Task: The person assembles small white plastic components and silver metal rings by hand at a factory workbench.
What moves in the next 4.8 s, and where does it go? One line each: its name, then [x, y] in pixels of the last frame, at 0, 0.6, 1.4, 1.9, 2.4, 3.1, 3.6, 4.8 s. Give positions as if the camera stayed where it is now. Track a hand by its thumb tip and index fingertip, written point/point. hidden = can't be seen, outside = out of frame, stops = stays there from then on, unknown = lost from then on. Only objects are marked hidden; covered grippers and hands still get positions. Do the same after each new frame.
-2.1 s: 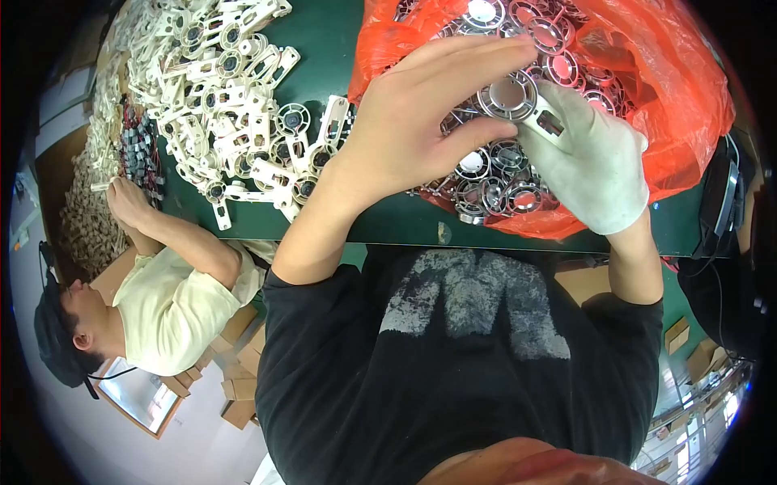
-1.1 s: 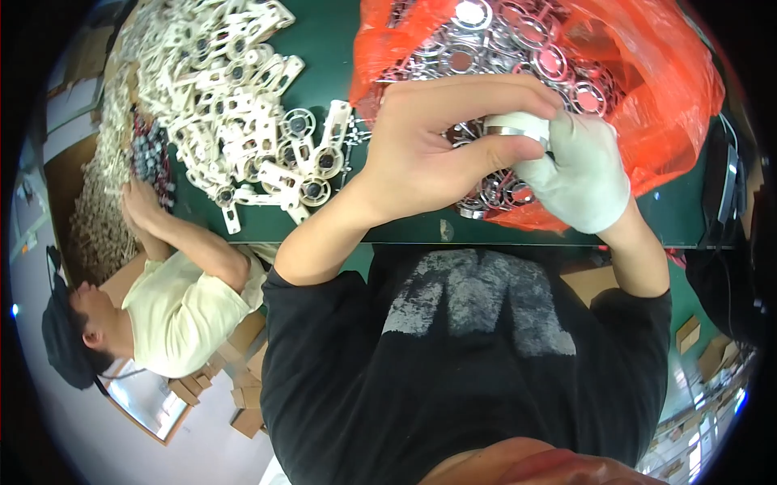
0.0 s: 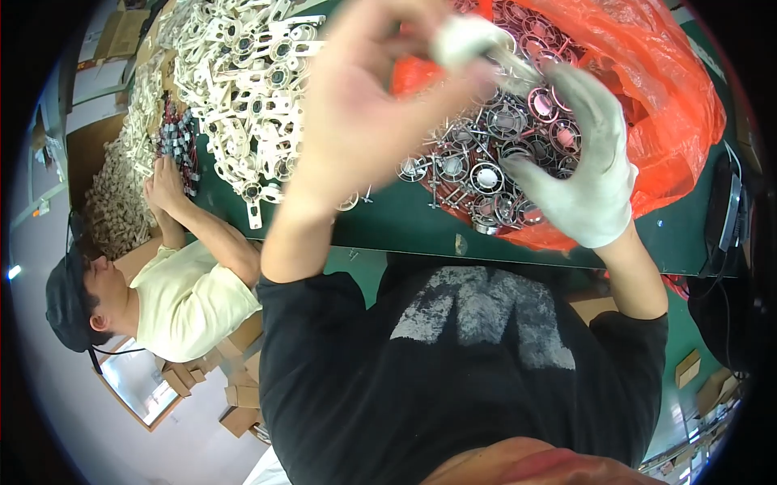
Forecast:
white plastic fan housing: [486, 48] [577, 103] [564, 149] [533, 139] hidden hidden hidden hidden
silver spoked ring: hidden hidden [543, 147] [526, 150] hidden hidden hidden hidden
white plastic fan housing: hidden hidden hidden hidden hidden [335, 29] [354, 48] [354, 48]
left hand: [489, 81]/[456, 31] [472, 105]/[494, 79] [522, 151]/[552, 111] [539, 163]/[551, 127] [262, 13]/outside [317, 41]/[299, 26] [336, 45]/[341, 18] [513, 92]/[521, 40]
right hand: [522, 141]/[541, 75] [556, 111]/[560, 84] [528, 168]/[526, 147] [509, 163]/[529, 152] [519, 163]/[515, 132] [514, 151]/[512, 127] [519, 150]/[518, 127] [554, 112]/[572, 92]

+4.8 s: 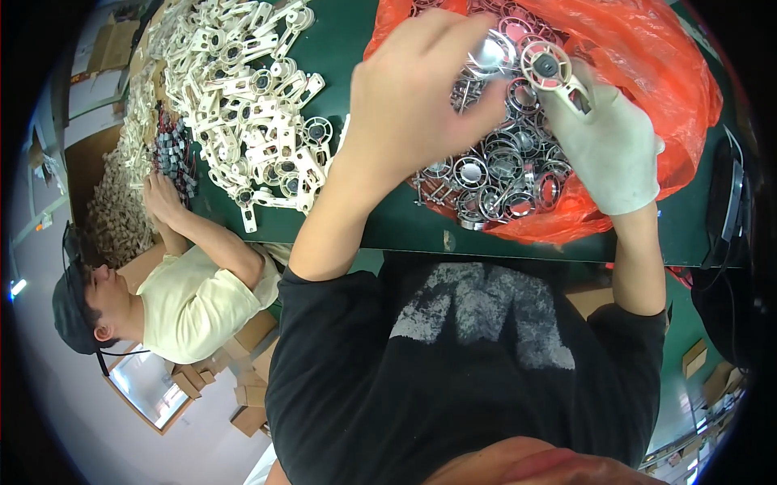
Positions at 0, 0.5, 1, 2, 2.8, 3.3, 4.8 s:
white plastic fan housing: [560, 79] [545, 133] [548, 140] [551, 164] [333, 33] hidden hidden
silver spoked ring: [489, 55] [515, 110] [521, 124] [521, 171] [286, 41] hidden hidden
white plastic fan housing: [293, 29] hidden hidden hidden hidden [291, 24] [603, 66]
left hand: [495, 81]/[497, 24] [510, 140]/[523, 96] [514, 151]/[541, 102] [519, 192]/[549, 134] [267, 28]/[279, 29] [292, 20]/[289, 6] [548, 63]/[561, 23]
right hand: [544, 99]/[562, 77] [519, 145]/[531, 113] [523, 149]/[527, 104] [522, 180]/[519, 185] [499, 172]/[496, 126] [495, 161]/[492, 139] [601, 76]/[588, 56]

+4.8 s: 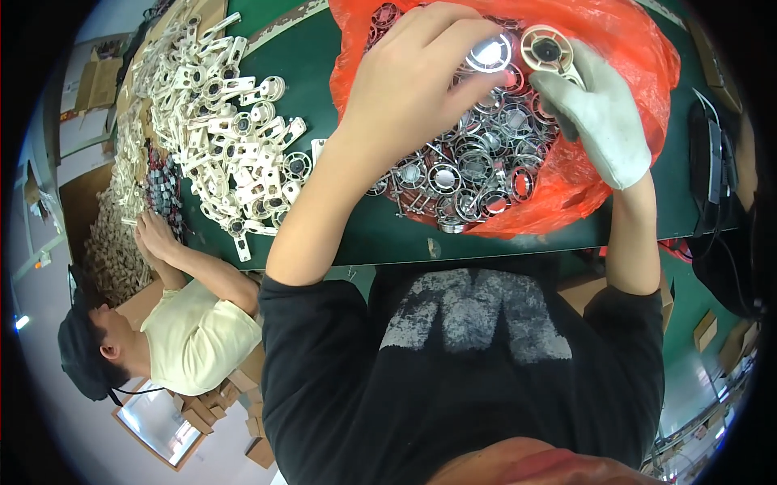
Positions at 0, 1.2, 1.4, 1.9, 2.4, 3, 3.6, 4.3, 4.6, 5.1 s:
white plastic fan housing: [554, 58] [517, 161] [511, 157] [510, 152] [490, 147] hidden hidden hidden hidden hidden
silver spoked ring: [488, 51] [481, 161] [479, 160] [478, 151] [487, 163] hidden hidden hidden hidden hidden
white plastic fan housing: hidden hidden hidden hidden hidden hidden [333, 86] [506, 105] [492, 134] [363, 43]
silver spoked ring: hidden hidden hidden hidden hidden hidden hidden [444, 122] [464, 125] [311, 58]
left hand: [501, 66]/[505, 25] [496, 199]/[499, 119] [488, 201]/[492, 120] [478, 186]/[486, 122] [494, 180]/[495, 112] [223, 26]/[235, 12] [345, 109]/[344, 61] [446, 121]/[452, 97] [458, 115]/[463, 94] [340, 63]/[344, 48]
right hand: [555, 68]/[541, 52] [510, 188]/[474, 165] [512, 179]/[473, 156] [510, 173]/[472, 147] [478, 170]/[483, 144] [477, 180]/[465, 135] [477, 147]/[474, 82] [502, 113]/[506, 80] [482, 148]/[491, 119] [493, 136]/[499, 80]

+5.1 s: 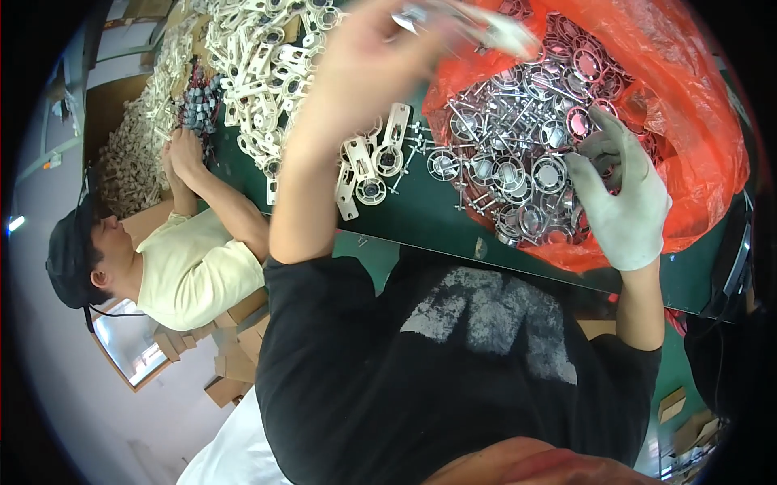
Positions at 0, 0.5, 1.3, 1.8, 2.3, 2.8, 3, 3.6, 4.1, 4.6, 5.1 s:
white plastic fan housing: [404, 23] [403, 22] [573, 151] [572, 159] [573, 162] [556, 185] [555, 189] hidden hidden hidden hidden
silver spoked ring: hidden hidden [537, 141] [548, 147] [549, 145] [549, 202] [544, 198] hidden hidden hidden hidden
white plastic fan housing: [341, 26] [341, 26] [341, 26] [341, 26] [341, 26] [341, 26] [341, 26] [341, 26] [352, 19] [568, 137] [573, 140]
left hand: [450, 35]/[457, 21] [396, 43]/[397, 35] [534, 136]/[549, 118] [550, 181]/[554, 123] [537, 172]/[558, 114] [554, 225]/[582, 172] [553, 223]/[583, 183] outside [342, 25]/[349, 8] [505, 189]/[545, 125] [509, 182]/[525, 129]
right hand: [573, 161]/[593, 111] [570, 157]/[576, 128] [563, 164]/[574, 128] [560, 169]/[568, 137] [562, 162]/[570, 136] [537, 210]/[542, 188] [536, 196]/[555, 183] [553, 170]/[552, 152] [558, 174]/[557, 151] [562, 148]/[571, 118] [569, 152]/[579, 124]

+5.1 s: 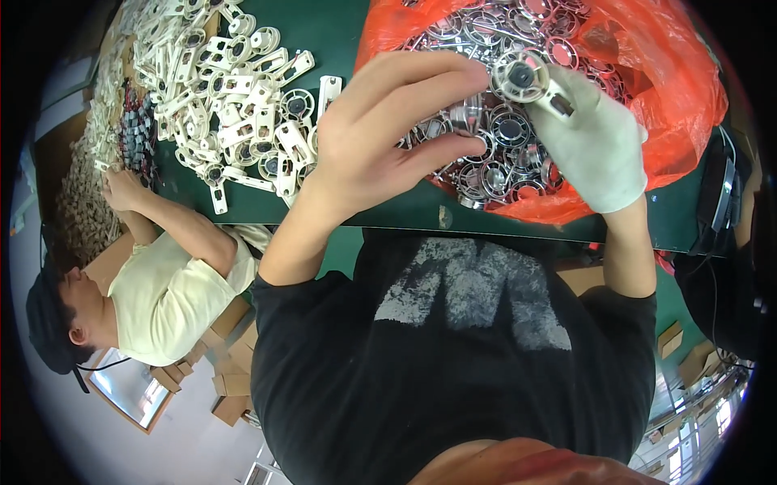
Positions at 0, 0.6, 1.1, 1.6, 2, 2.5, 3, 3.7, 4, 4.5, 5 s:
white plastic fan housing: [535, 86] [527, 127] [518, 136] hidden hidden hidden hidden hidden hidden hidden hidden
silver spoked ring: [467, 112] [495, 111] [513, 153] hidden hidden hidden hidden hidden hidden hidden hidden
white plastic fan housing: [329, 101] [329, 101] [329, 101] [329, 101] [331, 97] [541, 155] [558, 65] [519, 128] [518, 118] [519, 125] [519, 126]
silver spoked ring: hidden hidden hidden hidden hidden hidden [499, 167] [490, 122] [483, 121] [491, 117] [493, 115]
left hand: [469, 140]/[479, 76] [497, 141]/[503, 93] [530, 180]/[541, 109] outside [348, 113]/[318, 100] [503, 184]/[538, 168] [493, 191]/[500, 142] [498, 149]/[507, 86] [483, 150]/[496, 94] [502, 155]/[477, 74] [497, 145]/[481, 65]
right hand: [532, 101]/[539, 70] [518, 132]/[518, 101] [505, 158]/[510, 129] [534, 123]/[527, 92] [528, 120]/[521, 92] [561, 138]/[525, 128] [545, 83]/[560, 14] [510, 128]/[509, 90] [509, 129]/[509, 82] [507, 141]/[501, 88] [507, 136]/[503, 90]

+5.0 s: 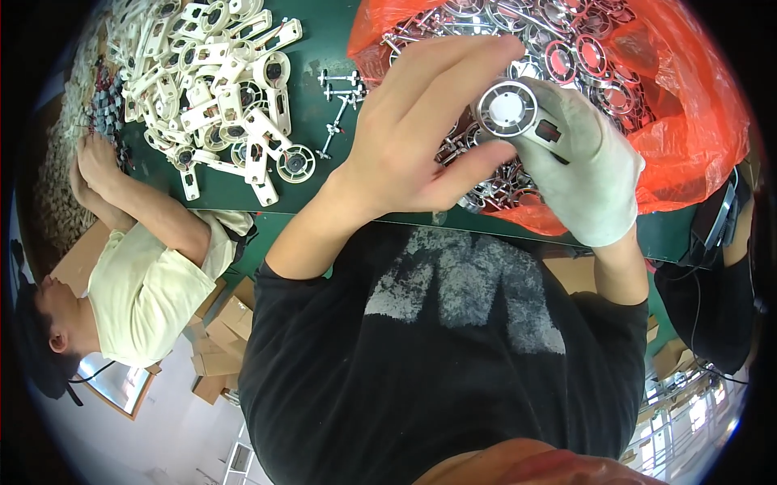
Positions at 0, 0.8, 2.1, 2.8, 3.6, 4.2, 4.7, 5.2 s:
white plastic fan housing: [276, 89] [276, 89] [276, 89] [556, 112] [563, 116] [559, 145] [579, 176] [555, 134]
silver spoked ring: hidden hidden hidden hidden [529, 104] [528, 122] [551, 180] [547, 155]
left hand: [510, 144]/[510, 54] [509, 141]/[513, 79] outside [540, 144]/[534, 68] [515, 103]/[547, 84] [515, 163]/[552, 89] [524, 205]/[581, 134] [556, 223]/[574, 99]
right hand: [518, 132]/[523, 83] [531, 145]/[536, 84] [527, 133]/[524, 93] [532, 107]/[554, 51] [535, 115]/[547, 87] [529, 147]/[522, 112] [551, 190]/[539, 184] [523, 172]/[517, 148]

